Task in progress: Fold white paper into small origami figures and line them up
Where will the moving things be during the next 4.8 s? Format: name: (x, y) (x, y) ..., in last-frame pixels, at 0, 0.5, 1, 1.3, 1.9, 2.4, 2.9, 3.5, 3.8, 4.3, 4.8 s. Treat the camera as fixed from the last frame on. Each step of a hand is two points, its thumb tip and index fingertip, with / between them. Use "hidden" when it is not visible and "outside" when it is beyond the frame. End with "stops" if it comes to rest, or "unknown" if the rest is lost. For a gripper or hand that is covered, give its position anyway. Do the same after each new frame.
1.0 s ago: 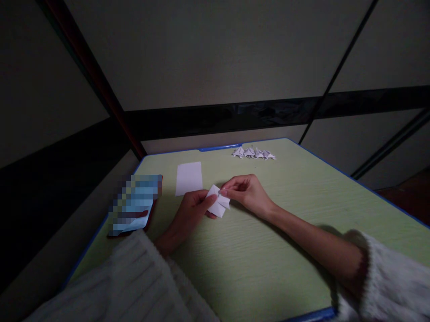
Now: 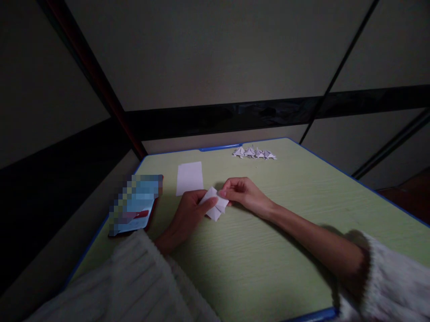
folded white origami paper: (215, 204) (219, 208) (219, 205) (215, 198) (217, 203) (215, 195) stops
left hand: (220, 199)/(218, 208) (225, 204)/(225, 209) (225, 203)/(222, 209) (219, 194)/(220, 200) (223, 199)/(220, 207) (221, 197)/(221, 200) (217, 195)/(216, 201) (220, 198)/(219, 200) (219, 195)/(221, 192) (221, 198)/(221, 199) (220, 199)/(221, 199)
right hand: (217, 193)/(224, 197) (222, 198)/(229, 207) (224, 193)/(227, 199) (218, 205)/(224, 206) (220, 196)/(226, 201) (221, 186)/(225, 192) (219, 200)/(223, 194) (222, 191)/(227, 182) (222, 193)/(231, 182) (221, 192)/(224, 191) (220, 196)/(223, 195)

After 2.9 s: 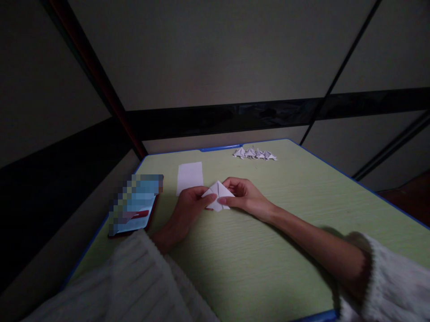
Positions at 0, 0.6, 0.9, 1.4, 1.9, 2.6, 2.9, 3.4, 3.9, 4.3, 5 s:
left hand: (218, 195)/(217, 202) (221, 199)/(220, 201) (220, 196)/(221, 193) (221, 198)/(222, 200) (220, 200)/(221, 200) (222, 201)/(225, 202) (222, 200)/(223, 200) (222, 200)/(224, 201) (221, 199)/(223, 200) (220, 198)/(222, 200) (221, 199)/(220, 198)
right hand: (219, 201)/(223, 195) (223, 191)/(228, 183) (223, 193)/(232, 182) (221, 193)/(225, 191) (221, 196)/(224, 196) (221, 202)/(223, 200) (220, 198)/(225, 197) (224, 191)/(227, 193) (222, 197)/(224, 194) (222, 195)/(222, 194) (221, 197)/(220, 199)

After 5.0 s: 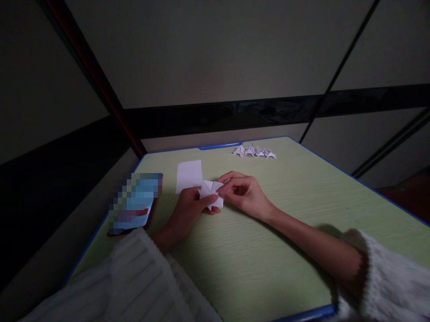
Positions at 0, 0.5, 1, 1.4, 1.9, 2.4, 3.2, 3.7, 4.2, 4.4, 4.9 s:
left hand: (219, 197)/(219, 196) (217, 198)/(219, 197) (218, 195)/(220, 196) (217, 193)/(220, 193) (217, 192)/(219, 192) (216, 193)/(217, 194) (220, 196)/(223, 197) (220, 198)/(224, 201) (218, 196)/(219, 203) (218, 197)/(219, 205) (217, 196)/(217, 205)
right hand: (220, 195)/(218, 197) (222, 197)/(220, 195) (221, 196)/(222, 197) (220, 191)/(228, 194) (224, 192)/(228, 197) (222, 194)/(226, 196) (218, 197)/(228, 202) (215, 202)/(225, 206) (220, 199)/(219, 189) (221, 199)/(218, 192) (221, 199)/(221, 197)

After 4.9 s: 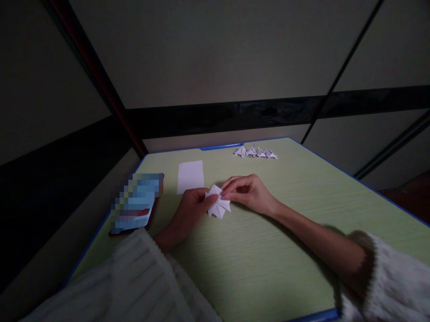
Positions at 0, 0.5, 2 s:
right hand: (223, 199)/(223, 197) (220, 197)/(222, 196) (223, 190)/(226, 192)

